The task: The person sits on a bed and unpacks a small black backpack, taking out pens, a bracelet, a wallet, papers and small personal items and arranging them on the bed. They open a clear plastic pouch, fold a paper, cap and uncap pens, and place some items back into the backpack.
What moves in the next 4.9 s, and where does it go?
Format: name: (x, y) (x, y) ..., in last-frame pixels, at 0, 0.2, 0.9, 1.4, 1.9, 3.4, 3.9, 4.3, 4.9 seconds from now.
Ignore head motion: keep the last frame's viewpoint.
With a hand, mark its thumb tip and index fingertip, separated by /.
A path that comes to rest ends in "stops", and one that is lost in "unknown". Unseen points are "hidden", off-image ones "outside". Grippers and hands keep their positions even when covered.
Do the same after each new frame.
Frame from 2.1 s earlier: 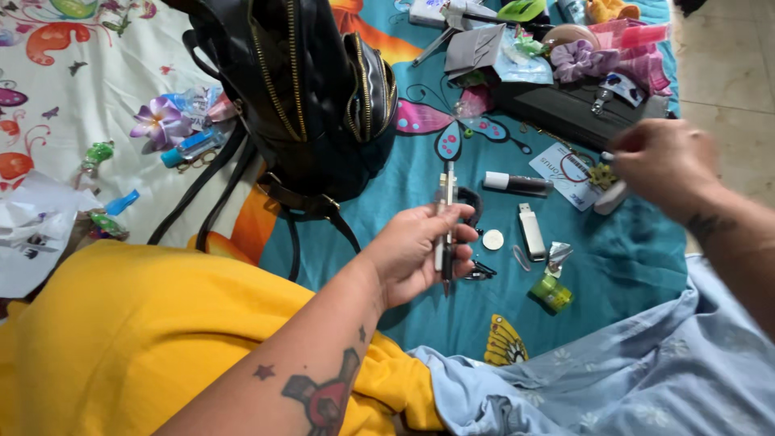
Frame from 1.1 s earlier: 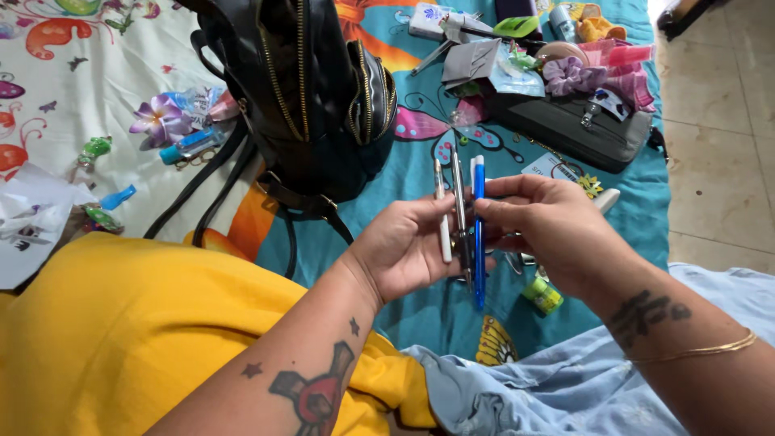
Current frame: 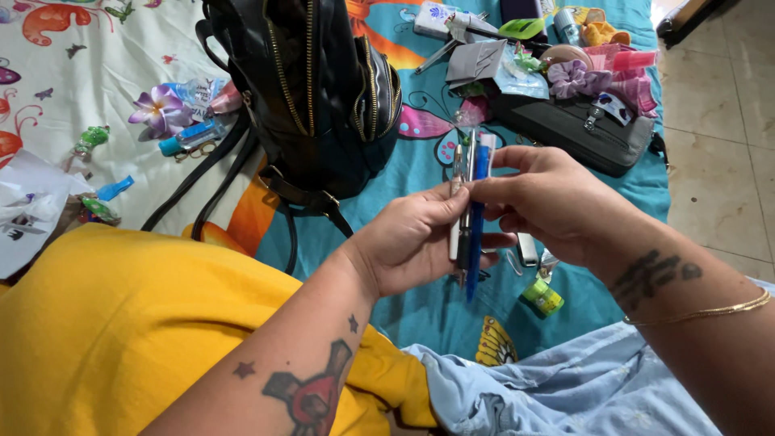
black backpack: (303, 97) (303, 97) (303, 97) (303, 97) (303, 97) (339, 116) (351, 118) (348, 127) (340, 125)
white and black pens: (460, 212) (461, 217) (458, 176) (448, 135) (478, 115) (348, 103) hidden hidden hidden
blue pen: (477, 218) (477, 227) (471, 186) hidden hidden hidden hidden (324, 114) hidden
left hand: (461, 184)/(496, 185) (467, 196)/(493, 205) (480, 213)/(476, 166) (463, 153)/(452, 159) (450, 106)/(448, 112) (290, 63)/outside (305, 58)/outside (296, 67)/outside (314, 43)/(315, 8)
right hand: (470, 186)/(467, 177) (474, 199)/(469, 194) (464, 157)/(451, 166) (469, 124)/(450, 123) (493, 97)/(475, 91) (376, 120)/(351, 108) (362, 123)/(351, 115) (334, 130)/(334, 99) (379, 101)/(358, 79)

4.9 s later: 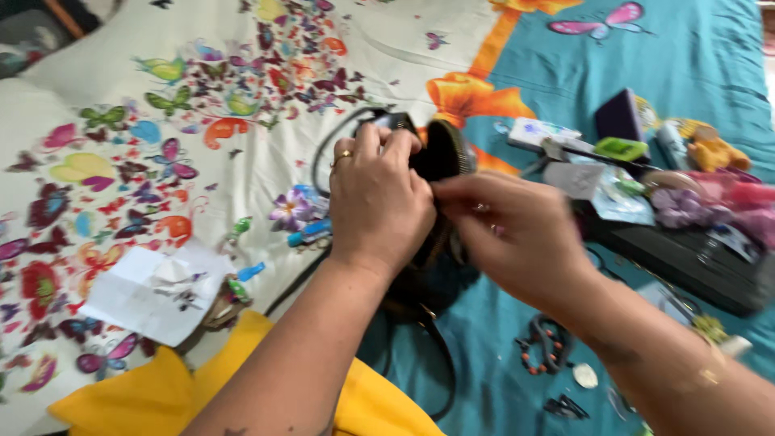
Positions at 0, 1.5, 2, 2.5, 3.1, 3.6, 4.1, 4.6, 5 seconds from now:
black backpack: (430, 230) (403, 198) (403, 200) (400, 193) (400, 189) (404, 189) (389, 199) (414, 191) (402, 194)
purple scrunchie: (685, 206) (489, 284) (486, 264) (483, 230) (484, 252) (493, 218) hidden hidden hidden
light blue plastic packet: (622, 197) (622, 197) (622, 197) (622, 197) (622, 197) (622, 197) (622, 197) (622, 197) (610, 180)
left hand: (413, 173)/(417, 148) (494, 256)/(498, 239) (488, 238)/(485, 235) (483, 248)/(477, 230) (474, 253)/(473, 245) (474, 237)/(474, 214) (479, 224)/(464, 225) (504, 279)/(507, 260) (486, 285)/(486, 257)
right hand: (467, 219)/(449, 200) (562, 273)/(546, 254) (495, 251)/(477, 236) (519, 283)/(490, 261) (512, 290)/(492, 251) (486, 251)/(488, 233) (483, 263)/(488, 262) (534, 301)/(510, 276) (611, 244)/(594, 209)

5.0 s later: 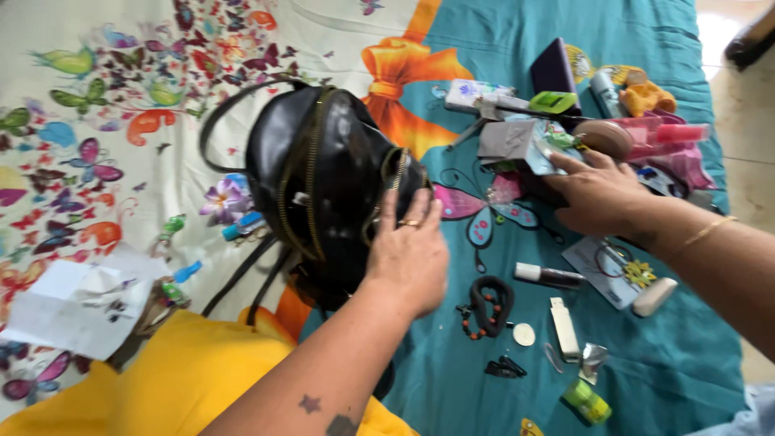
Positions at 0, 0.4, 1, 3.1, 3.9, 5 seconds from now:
light blue plastic packet: (551, 148) (513, 216) (515, 251) hidden (104, 313) (104, 313)
left hand: (435, 268)/(435, 239) (503, 197)/(514, 209) (496, 199)/(530, 212) (58, 206)/(64, 199) (483, 273)/(463, 283) (479, 275)/(458, 277)
right hand: (560, 212)/(542, 178) (540, 307)/(514, 269) (525, 233)/(532, 200) (545, 279)/(535, 268) (642, 276)/(641, 257) (536, 159)/(540, 148)

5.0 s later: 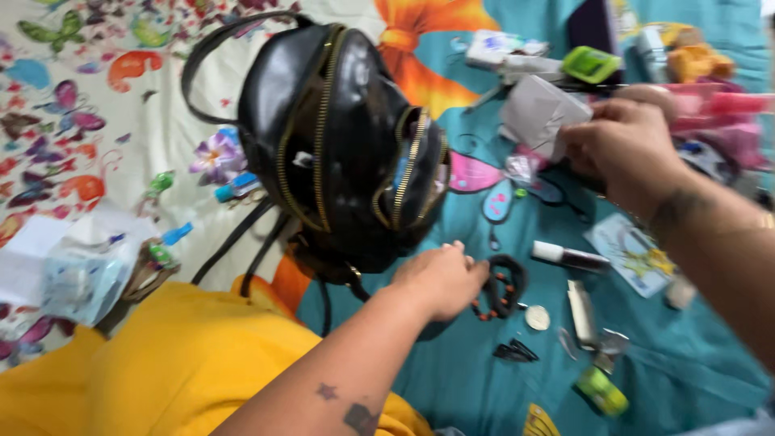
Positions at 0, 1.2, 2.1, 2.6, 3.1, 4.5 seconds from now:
folded white paper: (542, 116) (642, 435) outside outside outside hidden
left hand: (484, 260)/(460, 260) (466, 261)/(492, 251) (459, 223)/(530, 200) (433, 213)/(484, 193) (384, 188)/(429, 165) (473, 384)/(535, 261)
right hand: (559, 133)/(565, 120) (756, 255)/outside (646, 395)/(638, 287) (735, 388)/(719, 369) (683, 407)/(667, 327) outside/(748, 326)

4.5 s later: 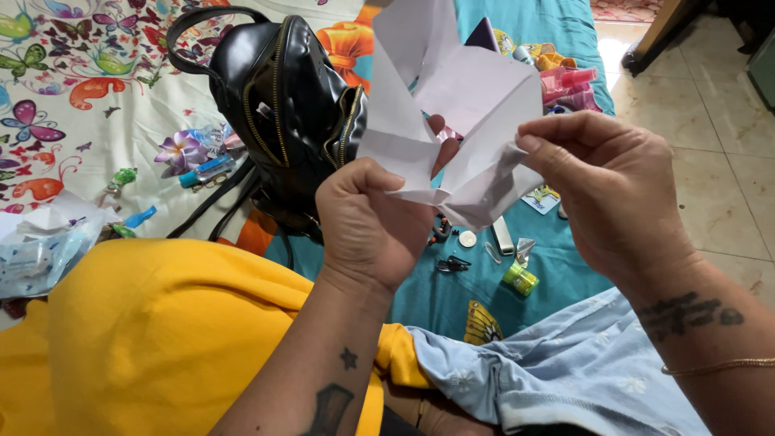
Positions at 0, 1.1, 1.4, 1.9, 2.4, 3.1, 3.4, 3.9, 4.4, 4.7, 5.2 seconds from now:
folded white paper: (448, 121) (509, 174) (460, 167) (254, 126) (58, 218) (122, 199) stops
beaded bracelet and dark hair tie: (440, 230) (440, 230) (440, 230) (440, 230) (440, 230) (440, 230) (434, 208) (411, 184) (406, 179) (416, 209) (424, 223)
black hair clips: (453, 264) (453, 264) (453, 264) (453, 264) (453, 264) (453, 264) (453, 264) (434, 261) (471, 221) (528, 206) hidden
left hand: (390, 172)/(418, 115) (548, 161)/(530, 156) (477, 155)/(480, 148) (201, 96)/(244, 108) (143, 189)/(143, 185) (391, 134)/(402, 135) (437, 240)/(432, 221) (412, 179)/(415, 185) (418, 172)/(412, 174) (419, 173)/(411, 177) (400, 184)/(409, 197)
right hand: (535, 143)/(522, 134) (540, 90)/(512, 83) (491, 113)/(464, 101) (473, 162)/(473, 140) (478, 202)/(488, 175) (495, 243)/(493, 233) (481, 258)/(482, 245) (437, 267)/(433, 255) (479, 217)/(470, 212) (523, 185)/(512, 180) (486, 228)/(493, 199)

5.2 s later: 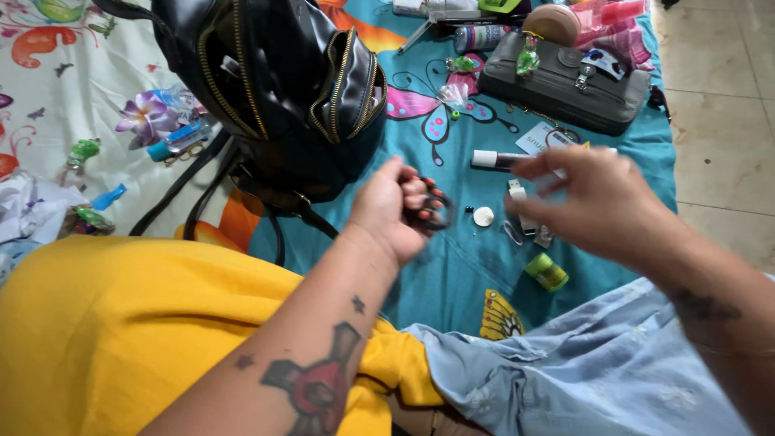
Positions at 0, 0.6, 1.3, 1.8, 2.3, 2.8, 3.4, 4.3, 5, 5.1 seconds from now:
beaded bracelet and dark hair tie: (430, 206) (398, 186) (402, 187) (411, 179) (433, 174) (423, 142) hidden hidden (394, 156) (395, 155)
yellow star hair clips: (568, 152) (568, 152) (568, 152) (554, 145) (541, 138) (468, 159) hidden hidden hidden hidden
silver hair clip: (512, 233) hidden hidden hidden (415, 186) (407, 164) hidden hidden hidden hidden
left hand: (399, 156)/(410, 174) (363, 145)/(372, 156) (367, 145)/(380, 155) (387, 138)/(403, 143) (373, 121)/(426, 130) (354, 112)/(426, 116) (363, 109)/(444, 125) (389, 161)/(378, 164) (358, 110)/(394, 125) (356, 102)/(394, 123)
right hand: (507, 214)/(514, 176) (488, 236)/(478, 198) (480, 207)/(462, 185) (564, 159)/(564, 145) (553, 111)/(537, 109) (427, 157)/(437, 154) (444, 151)/(443, 152) (472, 234)/(482, 224) (440, 310)/(451, 296) (448, 285)/(456, 284)

